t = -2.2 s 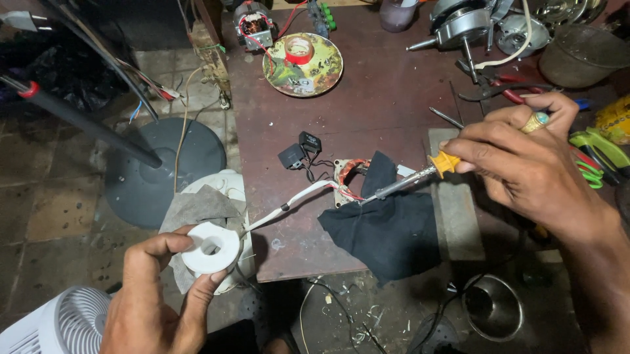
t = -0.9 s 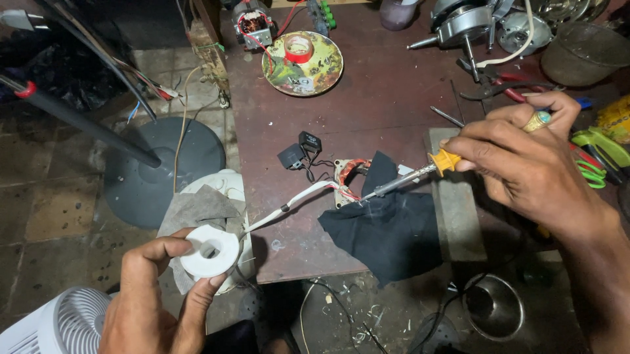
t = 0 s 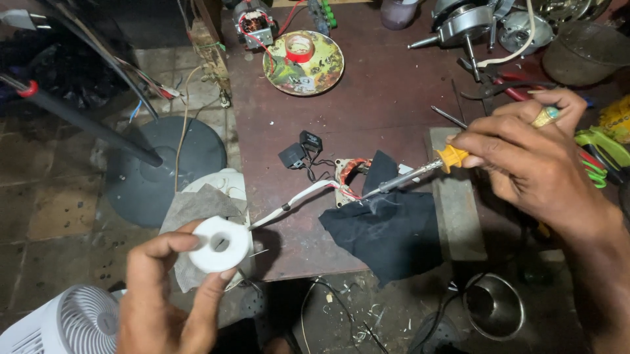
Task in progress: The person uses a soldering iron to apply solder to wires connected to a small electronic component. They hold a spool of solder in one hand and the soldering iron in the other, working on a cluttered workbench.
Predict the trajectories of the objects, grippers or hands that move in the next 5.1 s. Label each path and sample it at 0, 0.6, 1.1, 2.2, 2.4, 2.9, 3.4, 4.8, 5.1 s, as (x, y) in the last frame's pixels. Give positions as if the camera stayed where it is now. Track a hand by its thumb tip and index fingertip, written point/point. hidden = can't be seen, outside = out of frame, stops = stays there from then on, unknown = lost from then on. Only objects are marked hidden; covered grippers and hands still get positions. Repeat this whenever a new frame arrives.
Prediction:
yellow-handled soldering iron: (441, 161) (506, 78) (421, 192) (429, 181) (466, 133) (447, 162) (445, 169) (436, 239) (434, 238)
white solder spool: (219, 245) (287, 217) (351, 278) (323, 264) (302, 244) (300, 241) (305, 247) (305, 254) (305, 254)
left hand: (226, 271)/(194, 245) (311, 237)/(285, 193) (378, 309)/(352, 255) (348, 277)/(332, 251) (325, 258)/(302, 233) (319, 256)/(293, 223) (324, 257)/(297, 224) (324, 265)/(303, 230) (324, 264)/(302, 230)
right hand: (468, 147)/(456, 145) (521, 106)/(503, 123) (393, 284)/(398, 235) (456, 215)/(433, 202) (499, 147)/(487, 129) (470, 161)/(465, 152) (476, 174)/(473, 157) (460, 267)/(463, 253) (457, 264)/(458, 253)

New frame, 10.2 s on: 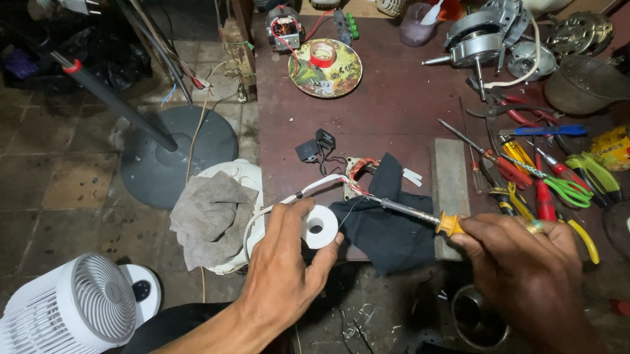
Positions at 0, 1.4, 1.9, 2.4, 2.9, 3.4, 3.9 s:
right hand: (460, 233)/(459, 227) (460, 236)/(462, 228) (459, 235)/(460, 227) (459, 234)/(460, 230) (457, 238)/(459, 229) (460, 244)/(459, 231) (458, 248)/(462, 233)

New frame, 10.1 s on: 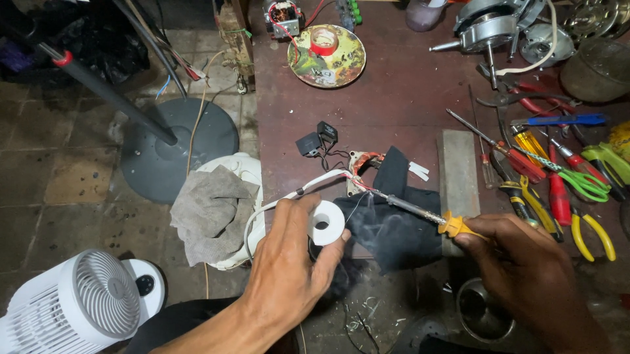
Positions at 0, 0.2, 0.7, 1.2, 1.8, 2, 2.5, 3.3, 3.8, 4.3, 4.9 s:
yellow-handled soldering iron: (443, 221) (443, 222) (446, 225) (443, 224) (444, 225) (444, 225) (444, 226) (533, 170) (445, 121) (443, 123) (451, 132)
white solder spool: (325, 223) (325, 223) (318, 221) (317, 223) (317, 222) (317, 222) (316, 222) (286, 205) (332, 267) (342, 254) (347, 250)
left hand: (342, 237)/(321, 199) (342, 236)/(321, 199) (336, 234)/(314, 198) (335, 236)/(312, 198) (335, 236)/(312, 197) (335, 236)/(312, 197) (334, 235)/(311, 197) (297, 213)/(292, 187) (338, 281)/(345, 238) (350, 265)/(351, 225) (357, 260)/(353, 219)
right hand: (462, 243)/(464, 231) (462, 244)/(467, 233) (469, 245)/(470, 235) (462, 246)/(466, 231) (464, 246)/(466, 232) (464, 248)/(467, 231) (465, 247)/(470, 236) (492, 207)/(500, 196) (410, 163)/(420, 149) (414, 162)/(420, 151) (426, 174)/(430, 162)

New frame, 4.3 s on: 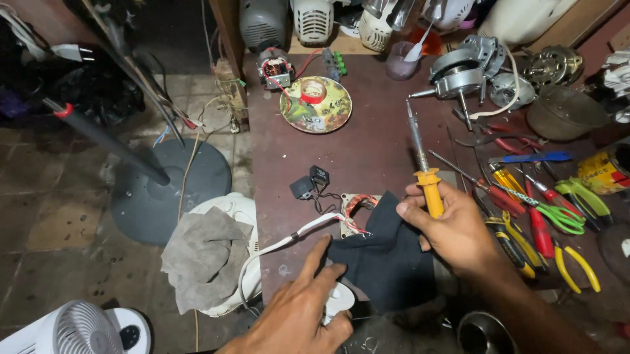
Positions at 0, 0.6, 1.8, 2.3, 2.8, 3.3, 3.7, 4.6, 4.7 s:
yellow-handled soldering iron: (425, 168) (433, 176) (454, 245) (474, 280) (455, 315) (441, 289) (443, 292) (436, 290) (436, 291)
white solder spool: (338, 301) (343, 297) (311, 289) (314, 252) (353, 185) (353, 192) (352, 199) (345, 212) (344, 211)
black cloth: (386, 256) (391, 259) (384, 279) (378, 264) stops
left hand: (347, 314)/(345, 269) (353, 308)/(347, 263) (321, 303)/(313, 264) (326, 276)/(303, 228) (343, 195)/(367, 162) (350, 207)/(359, 173) (351, 213)/(358, 180) (340, 222)/(344, 195) (338, 222)/(344, 194)
right hand: (402, 205)/(406, 193) (414, 216)/(417, 203) (473, 272)/(462, 283) (501, 316)/(497, 297) (472, 346)/(477, 329) (462, 325)/(460, 306) (466, 319)/(462, 304) (458, 319)/(455, 303) (458, 318)/(455, 303)

